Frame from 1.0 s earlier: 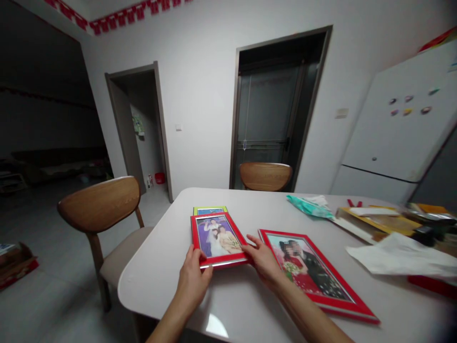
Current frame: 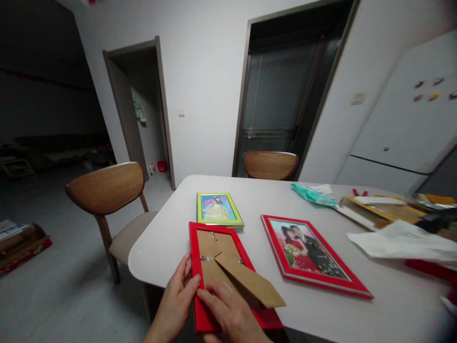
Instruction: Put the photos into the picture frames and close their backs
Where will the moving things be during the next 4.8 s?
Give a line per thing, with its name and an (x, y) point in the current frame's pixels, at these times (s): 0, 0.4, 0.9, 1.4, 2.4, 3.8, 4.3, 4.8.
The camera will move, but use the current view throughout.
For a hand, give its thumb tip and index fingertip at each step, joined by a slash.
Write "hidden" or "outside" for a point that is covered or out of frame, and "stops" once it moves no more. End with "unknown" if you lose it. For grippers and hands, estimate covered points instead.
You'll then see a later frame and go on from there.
red frame for family photo: (225, 272) (227, 272) (229, 271) (229, 271) (226, 270) (231, 273) (236, 275) (238, 275)
brown backing board with pointed stand: (227, 269) (226, 267) (229, 270) (227, 270) (227, 270) (229, 272) (182, 262) (177, 267)
left hand: (198, 274)/(194, 254) (199, 280)/(194, 255) (207, 284)/(202, 255) (203, 282)/(201, 255) (202, 279)/(201, 255) (209, 280)/(204, 257) (167, 254)/(168, 258) (166, 264)/(162, 251)
right hand: (206, 333)/(193, 293) (220, 297)/(208, 284) (245, 273)/(237, 268) (245, 255)/(241, 256) (213, 265)/(210, 267) (242, 278)/(233, 261) (247, 255)/(245, 241) (258, 256)/(257, 238)

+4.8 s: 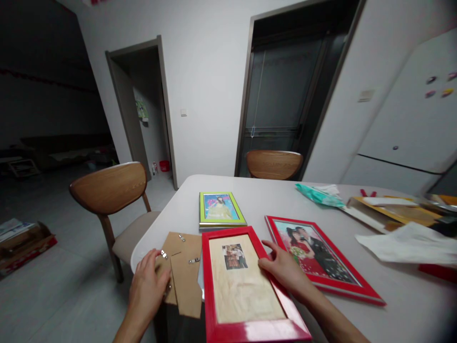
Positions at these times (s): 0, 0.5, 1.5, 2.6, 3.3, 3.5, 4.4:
purple family photo: (242, 276) (232, 261) (208, 271) (223, 249) (248, 267) stops
left hand: (169, 267)/(165, 253) (248, 301)/(255, 267) (189, 303)/(191, 278) (204, 258)/(207, 249) (233, 329)/(237, 294) (237, 330)/(238, 297) (160, 302)/(169, 271)
right hand: (263, 260)/(261, 240) (256, 249)/(258, 228) (264, 258)/(261, 246) (241, 261)/(230, 259) (259, 249)/(248, 240) (255, 250)/(245, 243) (214, 276)/(212, 263)

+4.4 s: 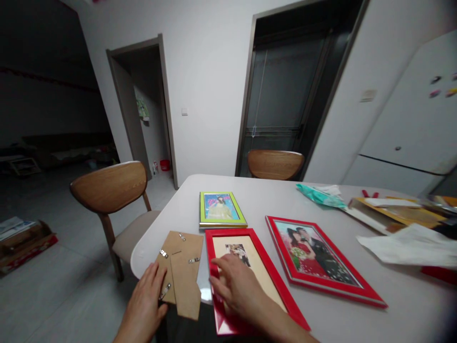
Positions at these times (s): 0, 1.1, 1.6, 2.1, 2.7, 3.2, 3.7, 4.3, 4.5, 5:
red frame for family photo: (248, 276) (248, 276) (233, 271) (233, 271) (228, 267) (230, 269) (229, 270) (232, 270) (236, 259) (275, 244)
brown backing board with pointed stand: (178, 270) (239, 272) (232, 271) (229, 268) (229, 268) (229, 268) (229, 268) (231, 268) (236, 256) hidden
purple family photo: (247, 271) hidden hidden hidden hidden hidden hidden hidden hidden (273, 242)
left hand: (159, 301)/(168, 270) (233, 316)/(236, 291) (228, 340)/(225, 298) (224, 334)/(223, 296) (225, 328)/(221, 306) (225, 336)/(222, 308) (224, 336)/(221, 307) (234, 331)/(234, 297) (233, 312)/(233, 295) (267, 265)/(237, 232)
right hand: (214, 276)/(211, 263) (265, 295)/(251, 279) (252, 265)/(244, 259) (255, 266)/(245, 264) (239, 309)/(229, 308) (211, 260)/(211, 266) (220, 240)/(219, 242) (235, 232)/(230, 234) (258, 236)/(248, 234) (291, 240)/(290, 227)

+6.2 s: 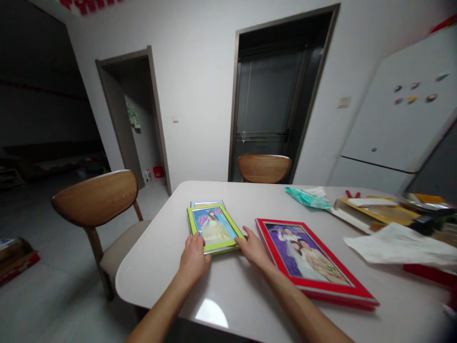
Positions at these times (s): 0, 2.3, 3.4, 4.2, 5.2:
green picture frame: (215, 229) (208, 288) (211, 283) (217, 285) (220, 283)
brown backing board with clips and stand: hidden (209, 286) (211, 283) (211, 283) (217, 281)
left hand: (205, 255)/(207, 246) (191, 333)/(182, 293) outside/(193, 329) outside/(199, 325) outside/(202, 324)
right hand: (237, 238)/(240, 227) (231, 267)/(228, 273) (204, 292)/(199, 291) (210, 250)/(211, 255) (217, 274)/(216, 266)

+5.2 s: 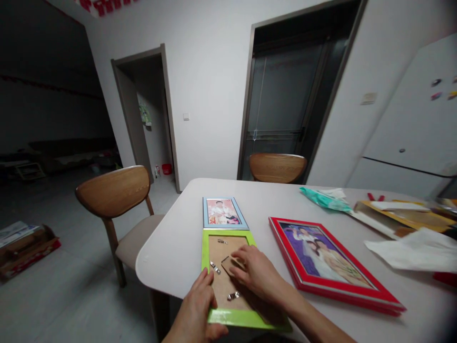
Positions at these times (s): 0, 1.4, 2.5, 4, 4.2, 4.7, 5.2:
green picture frame: (236, 274) (245, 271) (246, 277) stops
brown backing board with clips and stand: (234, 272) (185, 268) (179, 266) stops
photo of woman in yellow dress: hidden (243, 270) (200, 271) (202, 258) (212, 235) (243, 259) (246, 269)
left hand: (223, 339)/(218, 310) (167, 271)/(164, 255) (180, 287)/(179, 270) (201, 293)/(209, 260) (203, 269)/(206, 249) (221, 271)/(216, 256) (228, 310)/(226, 281)
right hand: (233, 266)/(231, 259) (264, 259)/(261, 238) (266, 261)/(260, 246) (216, 261)/(209, 253) (221, 248)/(214, 242) (259, 243)/(251, 234) (257, 249)/(243, 240)

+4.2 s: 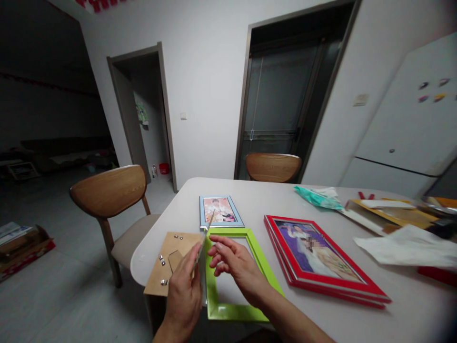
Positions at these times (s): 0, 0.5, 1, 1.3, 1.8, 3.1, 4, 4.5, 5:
green picture frame: (239, 272) (239, 272) (239, 272) (239, 272) (239, 272) (239, 272) (229, 265) (229, 262) (231, 261)
brown backing board with clips and stand: (174, 263) (174, 263) (174, 263) (174, 263) (174, 263) (234, 263) (229, 264) stops
photo of woman in yellow dress: (207, 233) (237, 257) (241, 267) (239, 269) (238, 268) hidden hidden hidden hidden
left hand: (198, 267)/(202, 248) (215, 268)/(211, 255) (222, 307)/(221, 279) (226, 307)/(225, 284) (242, 299)/(234, 271) (227, 303)/(228, 275) (222, 322)/(223, 299) (220, 316)/(222, 294) (219, 318)/(221, 295)
right hand: (215, 246)/(209, 240) (253, 242)/(246, 233) (252, 247)/(239, 238) (253, 249)/(251, 247) (248, 259)/(246, 263) (259, 287)/(245, 270) (244, 284)/(235, 278) (242, 300)/(232, 304) (248, 257)/(246, 264)

